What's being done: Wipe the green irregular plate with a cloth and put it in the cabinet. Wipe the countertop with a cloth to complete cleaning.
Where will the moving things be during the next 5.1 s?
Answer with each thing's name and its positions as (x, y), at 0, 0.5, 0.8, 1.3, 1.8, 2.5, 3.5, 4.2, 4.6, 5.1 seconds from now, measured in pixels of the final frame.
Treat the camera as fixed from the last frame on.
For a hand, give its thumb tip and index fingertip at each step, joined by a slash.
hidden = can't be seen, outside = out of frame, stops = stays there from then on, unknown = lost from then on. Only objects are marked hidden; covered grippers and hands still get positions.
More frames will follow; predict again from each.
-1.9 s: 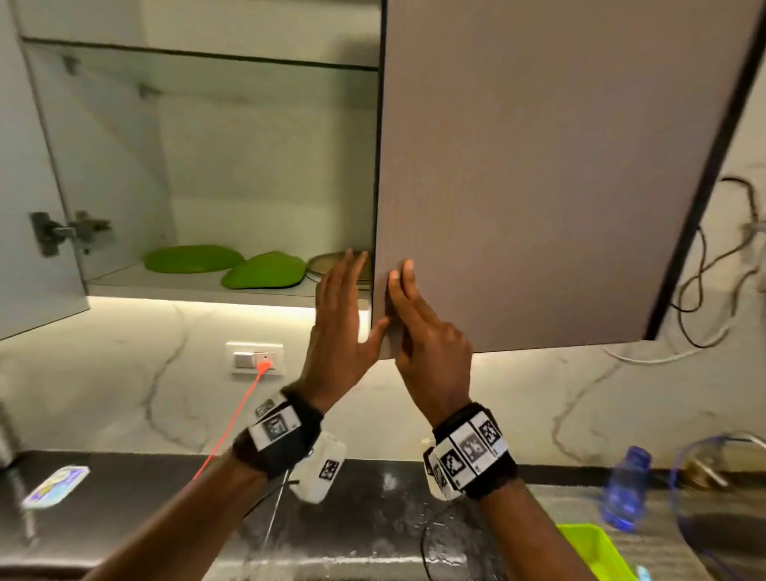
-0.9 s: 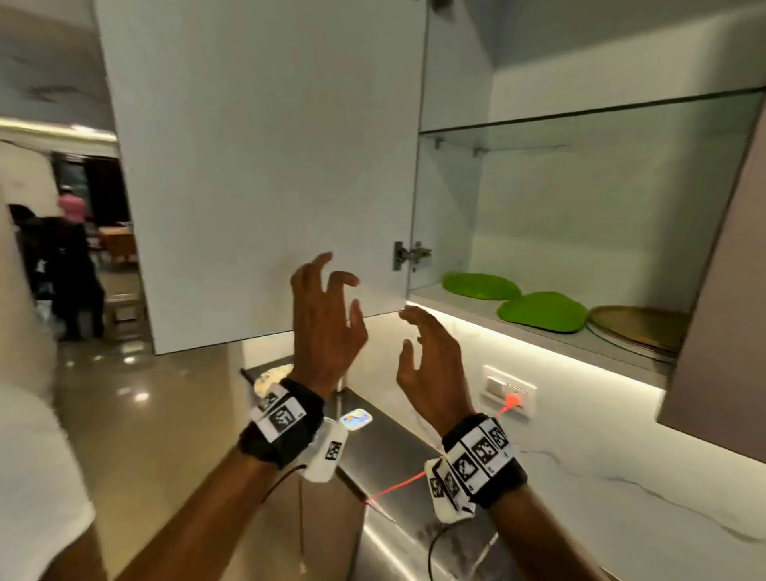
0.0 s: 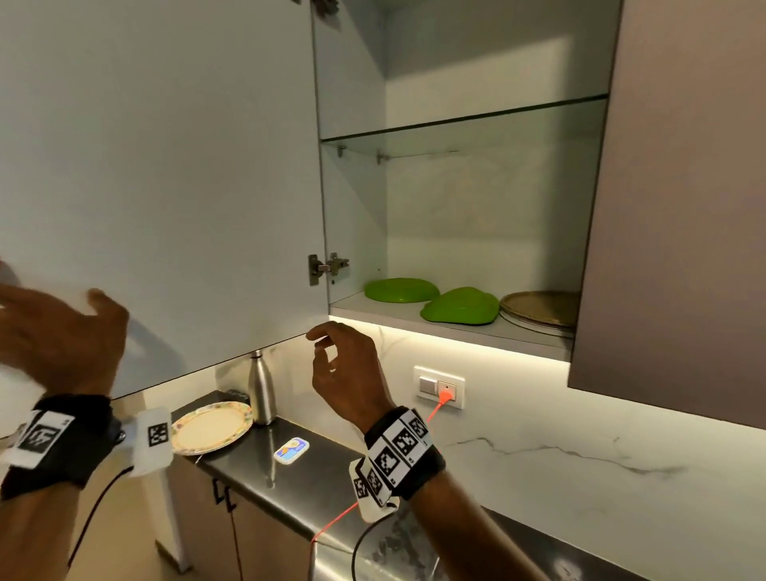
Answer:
brown cabinet door labeled WS-15: (232, 223) (204, 218) (206, 207) (214, 174) (387, 124) (420, 156) (423, 214) (429, 248) (490, 313) (490, 313)
right hand: (321, 352)/(308, 339) (359, 391)/(343, 385) (325, 410)/(308, 403) (262, 412)/(266, 388) (520, 395)/(492, 363) (550, 382)/(535, 309) (512, 358)/(531, 305) (534, 427)/(527, 367) outside/(585, 566) outside

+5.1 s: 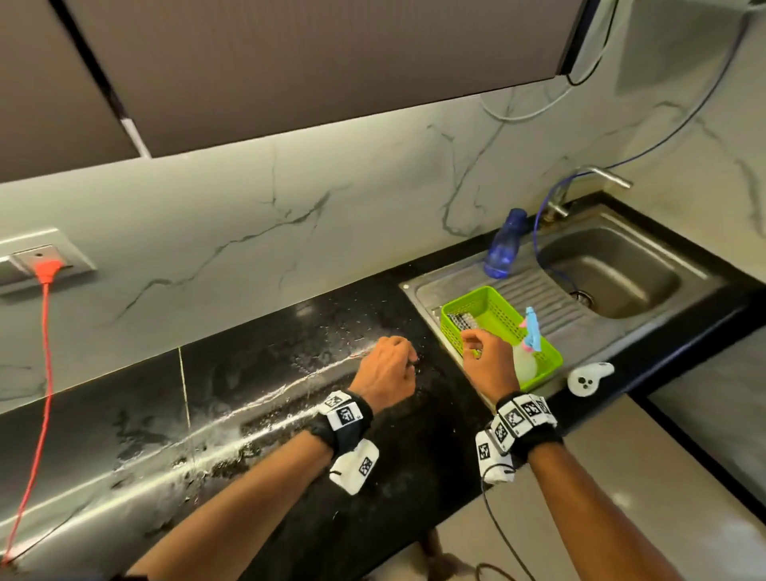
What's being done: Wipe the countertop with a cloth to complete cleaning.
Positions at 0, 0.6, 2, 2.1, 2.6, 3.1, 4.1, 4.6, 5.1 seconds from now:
black-and-white checkered cloth: (464, 323) (472, 321) (310, 371) (282, 388) (175, 449) (118, 458) (144, 403) (124, 449) (144, 437)
left hand: (407, 370)/(412, 362) (477, 373)/(463, 339) (265, 393)/(275, 394) (241, 402)/(254, 407) (145, 422)/(181, 443) (84, 529)/(78, 533) (81, 533)/(68, 517) (70, 547)/(68, 519) (78, 536)/(74, 511)
right hand: (469, 355)/(461, 341) (471, 340)/(474, 350) (326, 335)/(328, 325) (297, 347)/(301, 340) (157, 503)/(153, 454) (160, 467)/(114, 459) (139, 423)/(127, 402) (155, 456)/(103, 464) (166, 458)/(113, 449)

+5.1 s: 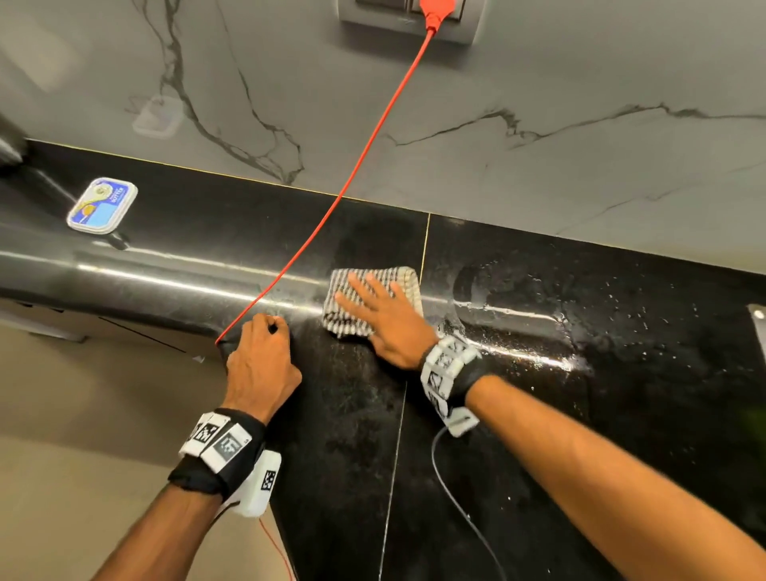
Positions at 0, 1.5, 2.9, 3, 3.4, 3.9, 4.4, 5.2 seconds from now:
black-and-white checkered cloth: (370, 300) (438, 229) (331, 483) (363, 570) (441, 444) (423, 362) (432, 340) (453, 386)
left hand: (283, 365)/(284, 333) (323, 313)/(321, 266) (287, 391)/(286, 375) (307, 399)/(296, 375) (363, 396)/(363, 364) (382, 338)/(381, 328) (384, 293)/(385, 269) (408, 294)/(397, 254)
right hand: (378, 337)/(339, 293) (452, 254)/(421, 216) (348, 527)/(294, 493) outside (443, 492)/(410, 438) (428, 400)/(397, 362) (435, 379)/(409, 331) (468, 421)/(429, 384)

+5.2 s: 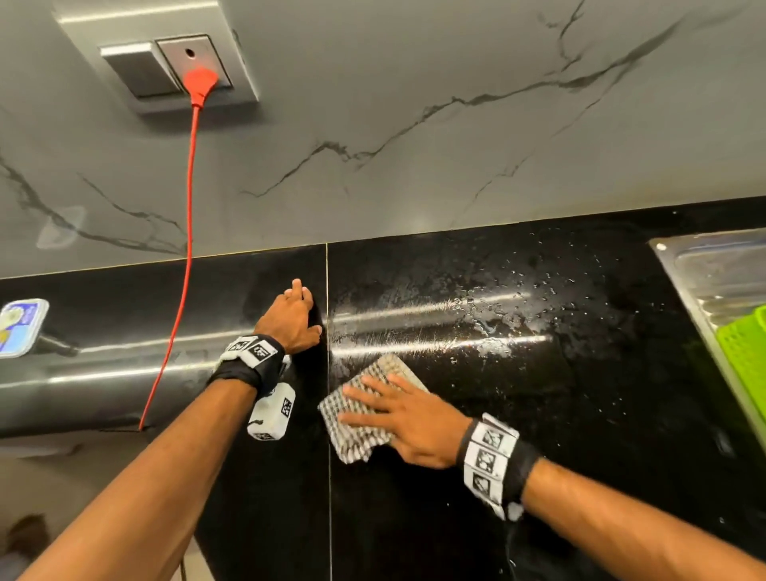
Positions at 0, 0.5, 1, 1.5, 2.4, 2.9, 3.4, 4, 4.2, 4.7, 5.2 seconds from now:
black-and-white checkered cloth: (370, 407) (398, 249) (434, 528) (454, 430) outside outside outside outside outside (686, 489) (695, 412)
left hand: (318, 327)/(302, 292) (297, 338)/(303, 287) (306, 339)/(304, 285) (351, 384)/(341, 330) (379, 428)/(372, 348) (383, 423)/(377, 352) (446, 447)/(438, 384) (451, 447)/(440, 383) (442, 447)/(443, 382) (437, 447)/(448, 381) (412, 427)/(447, 375)
right hand: (392, 438)/(345, 412) (411, 277)/(379, 241) (463, 580)/(401, 536) (453, 471)/(428, 424) outside/(545, 572) outside outside outside outside (682, 542)/(657, 476) (704, 468)/(667, 400)

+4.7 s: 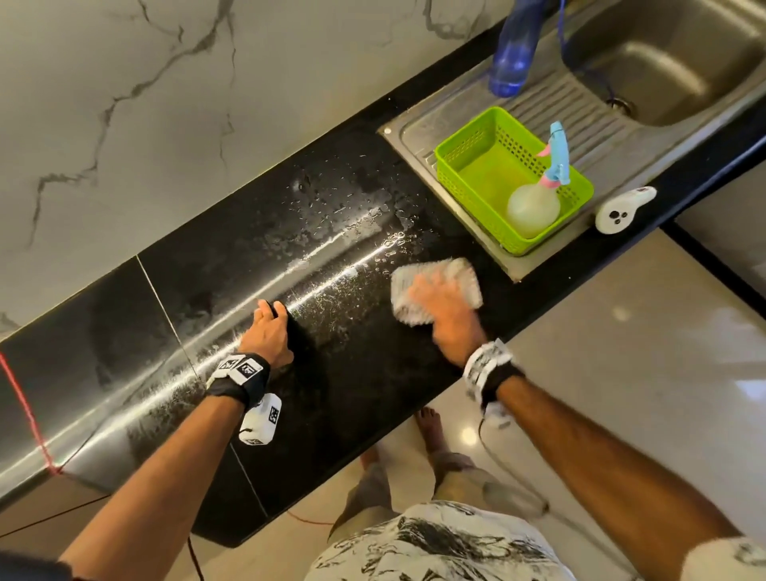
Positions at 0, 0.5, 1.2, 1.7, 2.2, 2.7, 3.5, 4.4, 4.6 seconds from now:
black-and-white checkered cloth: (434, 290) (428, 239) (396, 245) (304, 391) (387, 208) (314, 237) (344, 177) (256, 213) (305, 162)
left hand: (284, 354)/(275, 307) (259, 352)/(271, 304) (249, 350)/(273, 303) (238, 336)/(267, 299) (245, 327)/(239, 284) (234, 321)/(221, 274) (237, 321)/(211, 271) (243, 260)/(223, 232) (267, 242)/(247, 218)
right hand: (444, 321)/(416, 291) (446, 271)/(412, 241) (408, 265)/(383, 247) (322, 408)/(281, 403) (397, 238)/(373, 208) (329, 257)/(297, 237) (352, 200)/(328, 174) (278, 221)/(234, 222) (326, 176)/(282, 167)

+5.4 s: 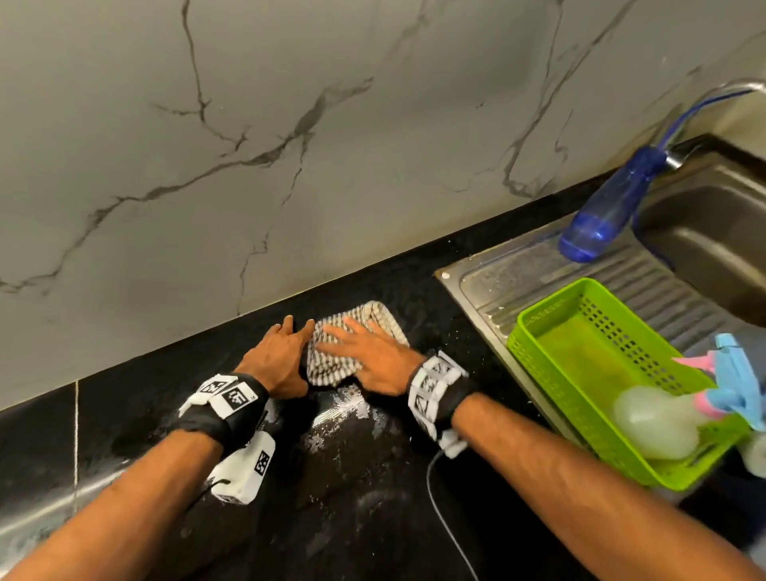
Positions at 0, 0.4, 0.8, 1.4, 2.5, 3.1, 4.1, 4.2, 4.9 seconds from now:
black-and-white checkered cloth: (354, 343) (423, 284) (442, 353) (407, 418) (422, 313) (443, 285) (500, 418) (465, 361) outside
left hand: (310, 385)/(309, 317) (304, 381)/(313, 316) (303, 380)/(314, 317) (301, 379)/(315, 317) (302, 379)/(316, 317) (302, 377)/(316, 315) (392, 446)/(400, 374) (388, 448)/(404, 369) (394, 450)/(402, 376)
right hand: (364, 369)/(320, 337) (438, 304)/(399, 284) (468, 344)/(437, 336) (442, 451)/(399, 452) (448, 325)/(427, 302) (454, 297)/(434, 280) (528, 412)/(493, 395) (507, 389)/(469, 361) outside

